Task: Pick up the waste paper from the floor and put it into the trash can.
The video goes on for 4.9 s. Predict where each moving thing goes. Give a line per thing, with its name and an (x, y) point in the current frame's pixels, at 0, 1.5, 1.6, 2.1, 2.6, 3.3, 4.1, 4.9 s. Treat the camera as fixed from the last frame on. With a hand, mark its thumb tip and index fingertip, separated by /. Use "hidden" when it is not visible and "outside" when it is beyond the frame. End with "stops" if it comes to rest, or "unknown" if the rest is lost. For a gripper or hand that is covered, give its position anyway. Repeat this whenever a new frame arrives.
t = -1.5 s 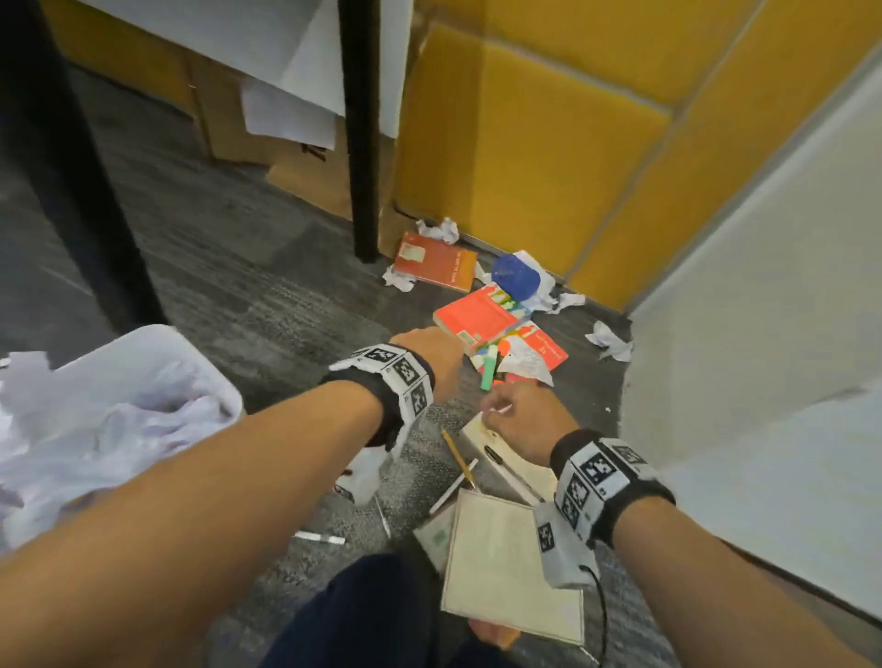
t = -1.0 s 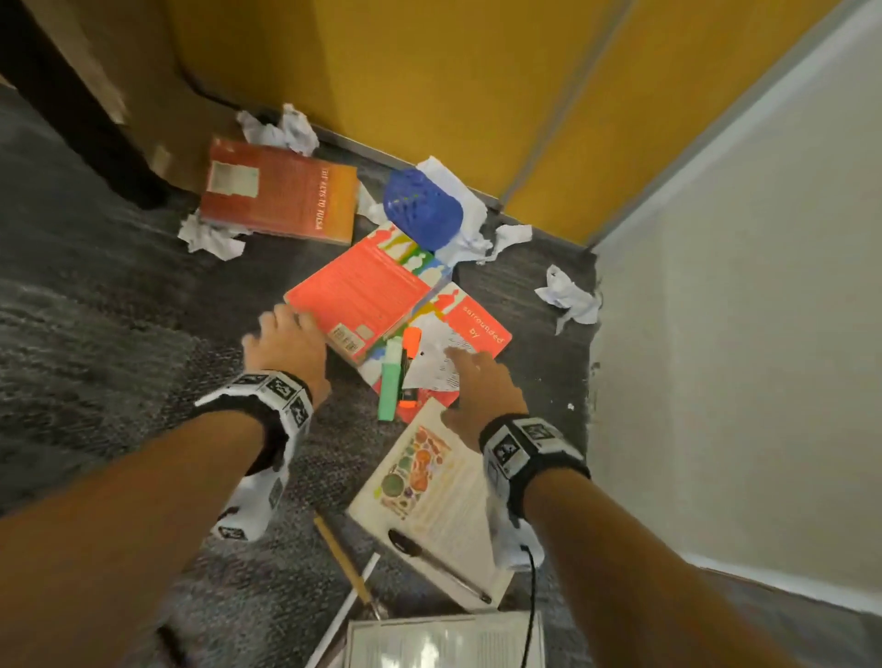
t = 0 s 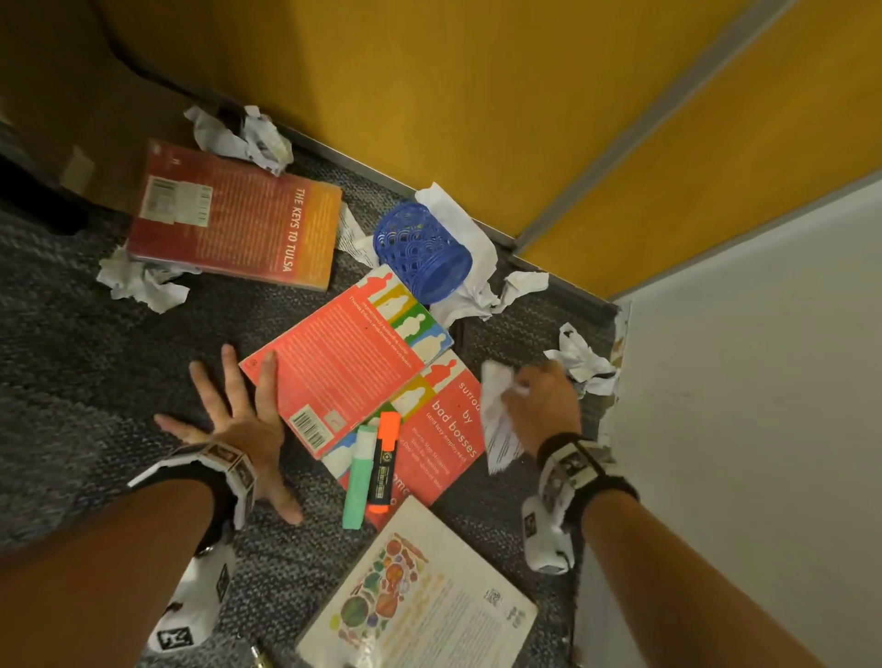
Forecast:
bunch of crumpled white paper: (500, 413) (469, 306) (505, 281) (485, 321) (481, 330) (474, 392) (214, 203) (318, 333)
small crumpled printed paper: (141, 280) (141, 280) (141, 280) (141, 280) (141, 280) (141, 280) (178, 298) (176, 299)
blue mesh pen cup: (420, 252) (396, 236) (357, 230) stops
right hand: (512, 388)/(515, 383) (473, 316)/(471, 318) (513, 323)/(507, 313) (493, 324)/(509, 258) (489, 337)/(509, 321) (489, 364)/(506, 371) (236, 227)/(234, 135) (343, 349)/(343, 316)

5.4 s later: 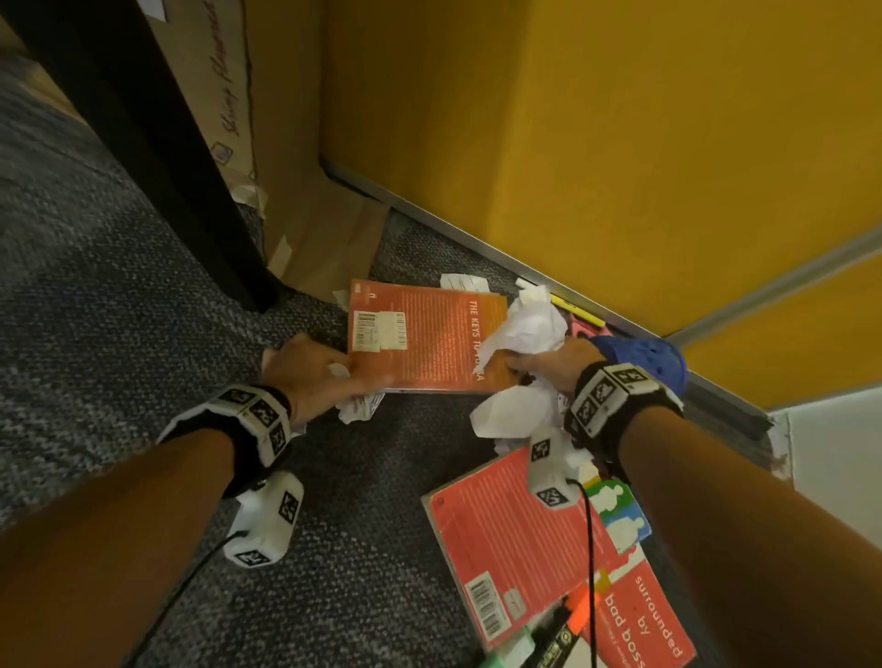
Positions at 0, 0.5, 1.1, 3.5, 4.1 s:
bunch of crumpled white paper: (524, 355) (511, 359) (569, 337) (594, 654) outside
small crumpled printed paper: (356, 397) (354, 341) (341, 335) (516, 505) outside
left hand: (396, 378)/(359, 394) (360, 373)/(350, 367) (359, 354)/(347, 379) (463, 510)/(474, 523) unknown
right hand: (508, 365)/(542, 357) (503, 369)/(533, 337) (554, 343)/(571, 345) outside/(623, 654) unknown

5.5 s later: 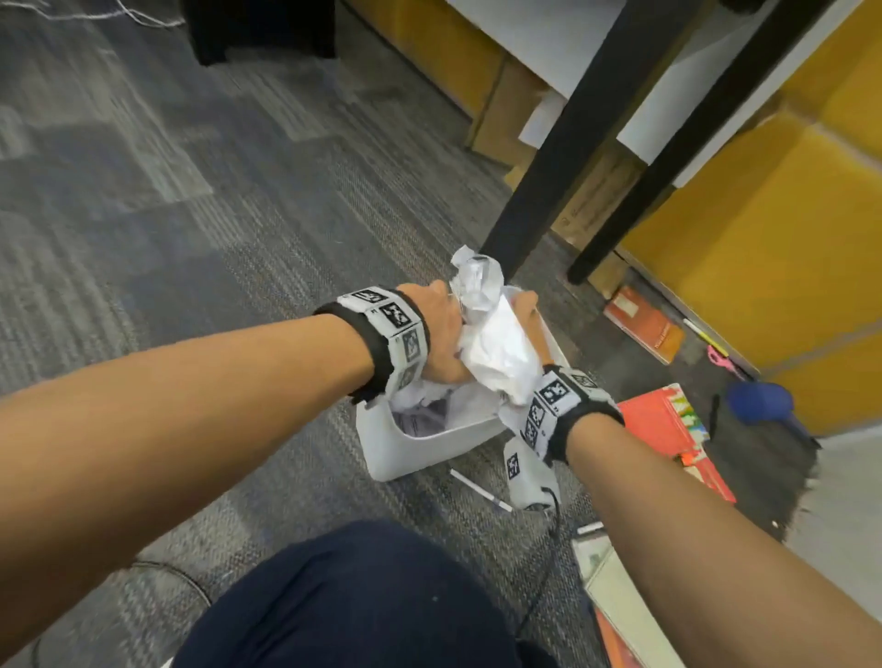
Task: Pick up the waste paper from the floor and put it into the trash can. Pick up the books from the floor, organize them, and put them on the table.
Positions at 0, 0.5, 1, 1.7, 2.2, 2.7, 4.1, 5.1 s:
bunch of crumpled white paper: (496, 344) (481, 358) (467, 372) (462, 375) (470, 364) (431, 328) stops
cream cookbook 'A Pinch of Love': (631, 613) (631, 613) (631, 613) (631, 613) (631, 613) (631, 613) (673, 607) (727, 449)

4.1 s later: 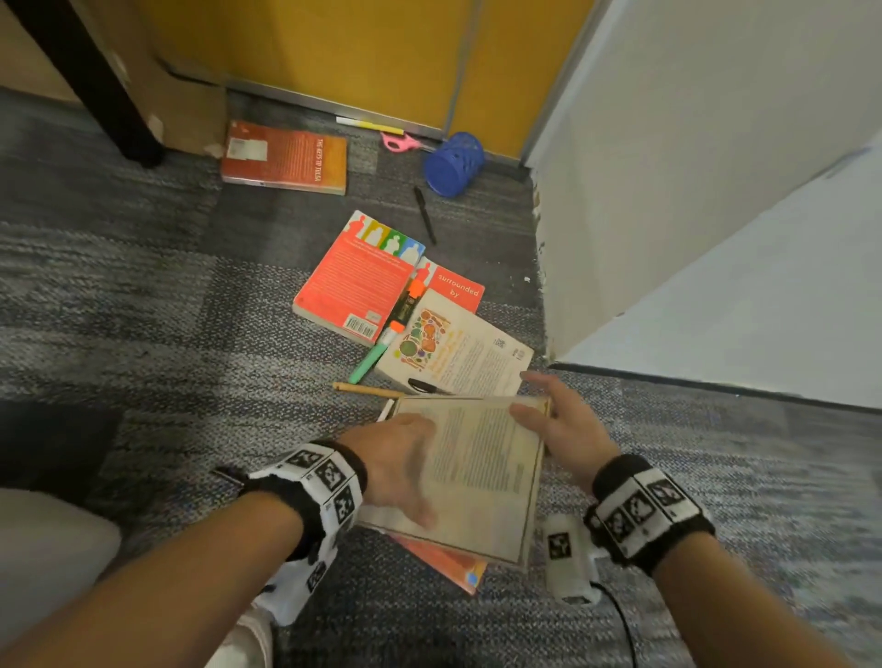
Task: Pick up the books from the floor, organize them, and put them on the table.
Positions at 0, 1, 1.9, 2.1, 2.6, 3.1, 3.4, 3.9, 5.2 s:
cream cookbook 'A Pinch of Love': (462, 475) (348, 304) (238, 299) (237, 287) (227, 266) (211, 268) (199, 296) (181, 453) (246, 503)
paperback 'The Keys to Tulsa': (285, 157) (285, 157) (285, 157) (285, 157) (274, 145) (276, 153) (342, 278) (320, 421) (353, 446)
cream book 'Kitchen Secrets': (455, 350) (455, 350) (455, 350) (455, 350) (455, 350) (455, 350) (455, 350) (455, 350) (499, 324)
left hand: (438, 528)/(432, 444) (292, 338)/(299, 318) (226, 274)/(219, 304) (222, 281)/(213, 303) (217, 279)/(206, 297) (207, 273)/(199, 293) (206, 287)/(191, 303) (321, 359)/(295, 367) (314, 448)/(262, 447)
right hand: (515, 409)/(518, 387) (426, 385)/(419, 366) (342, 220)/(353, 214) (323, 195)/(346, 199) (299, 154)/(316, 168) (312, 116)/(321, 112) (377, 215)/(377, 210) (327, 322)/(332, 356) (546, 306)/(549, 307)

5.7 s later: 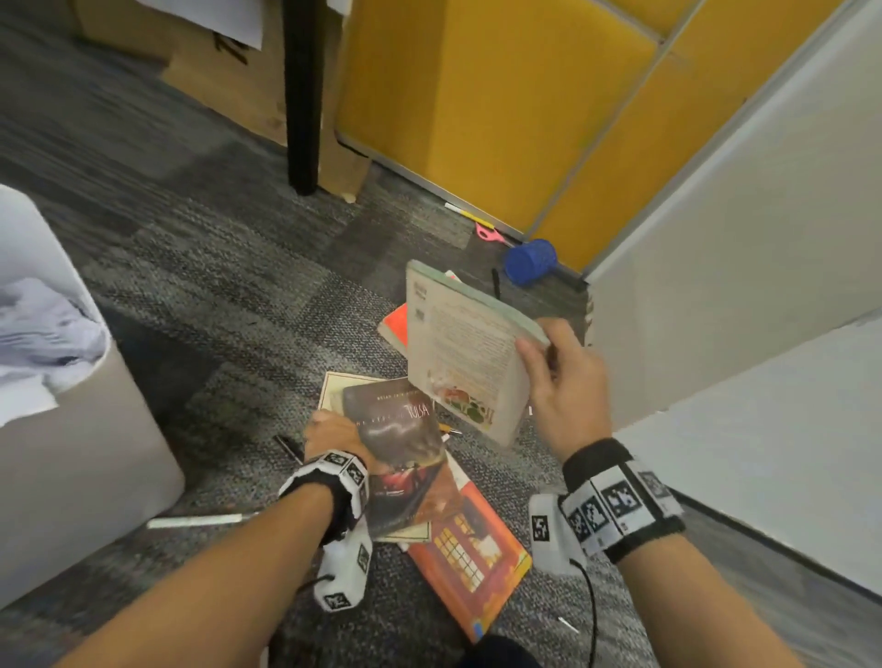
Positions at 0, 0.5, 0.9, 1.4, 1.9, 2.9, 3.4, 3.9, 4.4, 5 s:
cream cookbook 'A Pinch of Love': (345, 399) (345, 399) (345, 399) (345, 399) (345, 399) (352, 258) (329, 242) (327, 285) (323, 284) (317, 282)
paperback 'The Keys to Tulsa': (400, 452) (412, 455) (426, 451) (439, 553) (354, 449) (382, 339) (354, 332) (346, 360) stops
cream book 'Kitchen Secrets': (471, 353) (427, 342) (417, 323) (449, 408) (376, 531) (400, 274) (306, 291) (291, 342) stops
red book 'Surrounded by Bad Bosses': (395, 328) (395, 328) (395, 328) (395, 328) (395, 328) (395, 328) (395, 328) (395, 328) (403, 277) (394, 250)
left hand: (392, 465)/(321, 426) (406, 455)/(362, 437) (428, 460)/(367, 433) (417, 521)/(422, 491) (348, 433)/(322, 435) (355, 352)/(325, 303) (346, 318)/(312, 301) (331, 343)/(312, 348) stops
right hand: (523, 338)/(524, 338) (468, 306)/(476, 305) (465, 306)/(477, 310) (474, 420)/(500, 404) (409, 514)/(416, 509) (377, 353)/(416, 342) (362, 334)/(400, 328) (436, 352)/(440, 359) (431, 321)/(433, 334) (418, 290)/(428, 305)

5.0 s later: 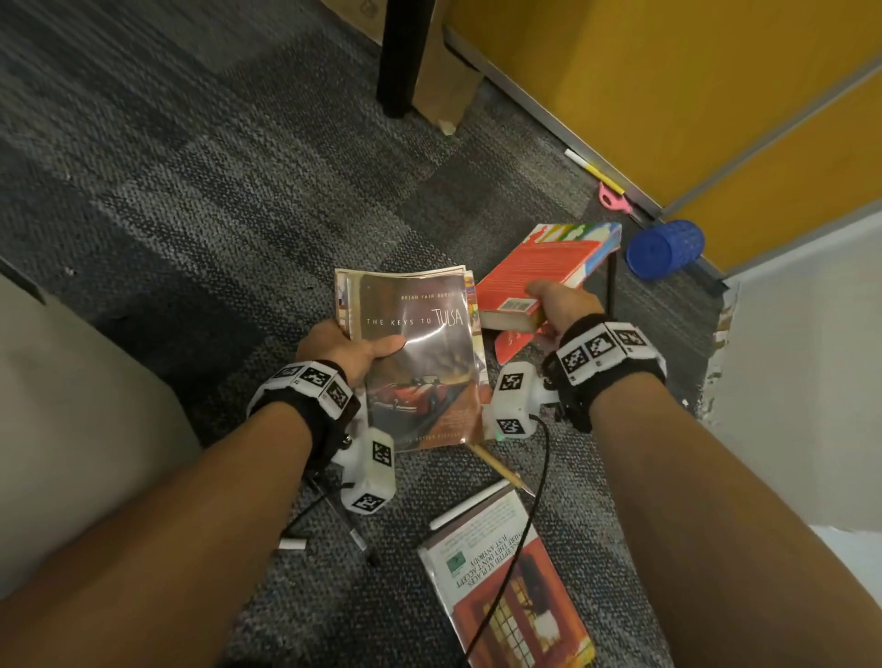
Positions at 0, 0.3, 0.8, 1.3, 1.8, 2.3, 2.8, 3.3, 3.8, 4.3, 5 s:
cream cookbook 'A Pinch of Love': (400, 273) (355, 280) (346, 294) (345, 317) (355, 345) (355, 346) (357, 341) (357, 340) (357, 341) (465, 348) (651, 554)
cream book 'Kitchen Secrets': (349, 303) (354, 304) hidden hidden hidden hidden hidden hidden hidden hidden (619, 543)
red book 'Surrounded by Bad Bosses': (544, 273) (541, 305) (346, 380) (345, 493) outside outside (372, 658) (391, 571) (357, 580) hidden hidden
book 'Metro Manila's Best Restaurants': (506, 590) (506, 590) (506, 590) (506, 590) (471, 600) (614, 522) (479, 415) (493, 396) (467, 410) (476, 449) (550, 562)
left hand: (401, 335)/(373, 339) (407, 336)/(370, 343) (419, 322)/(363, 335) (425, 395)/(351, 353) (417, 425)/(343, 372) (420, 429)/(346, 379) (406, 338)/(349, 352) (434, 376)/(339, 362) (447, 406)/(335, 364) (486, 523)/(437, 397) (544, 665)/(536, 509)
right hand: (524, 283)/(533, 305) (571, 303)/(599, 304) (433, 382)/(454, 370) (489, 496)/(537, 480) (472, 630)/(545, 590) (651, 522)/(650, 509) (552, 476)/(539, 464) (468, 498)/(484, 480) (468, 442)/(487, 438) (485, 493)/(499, 446) (545, 665)/(590, 589)

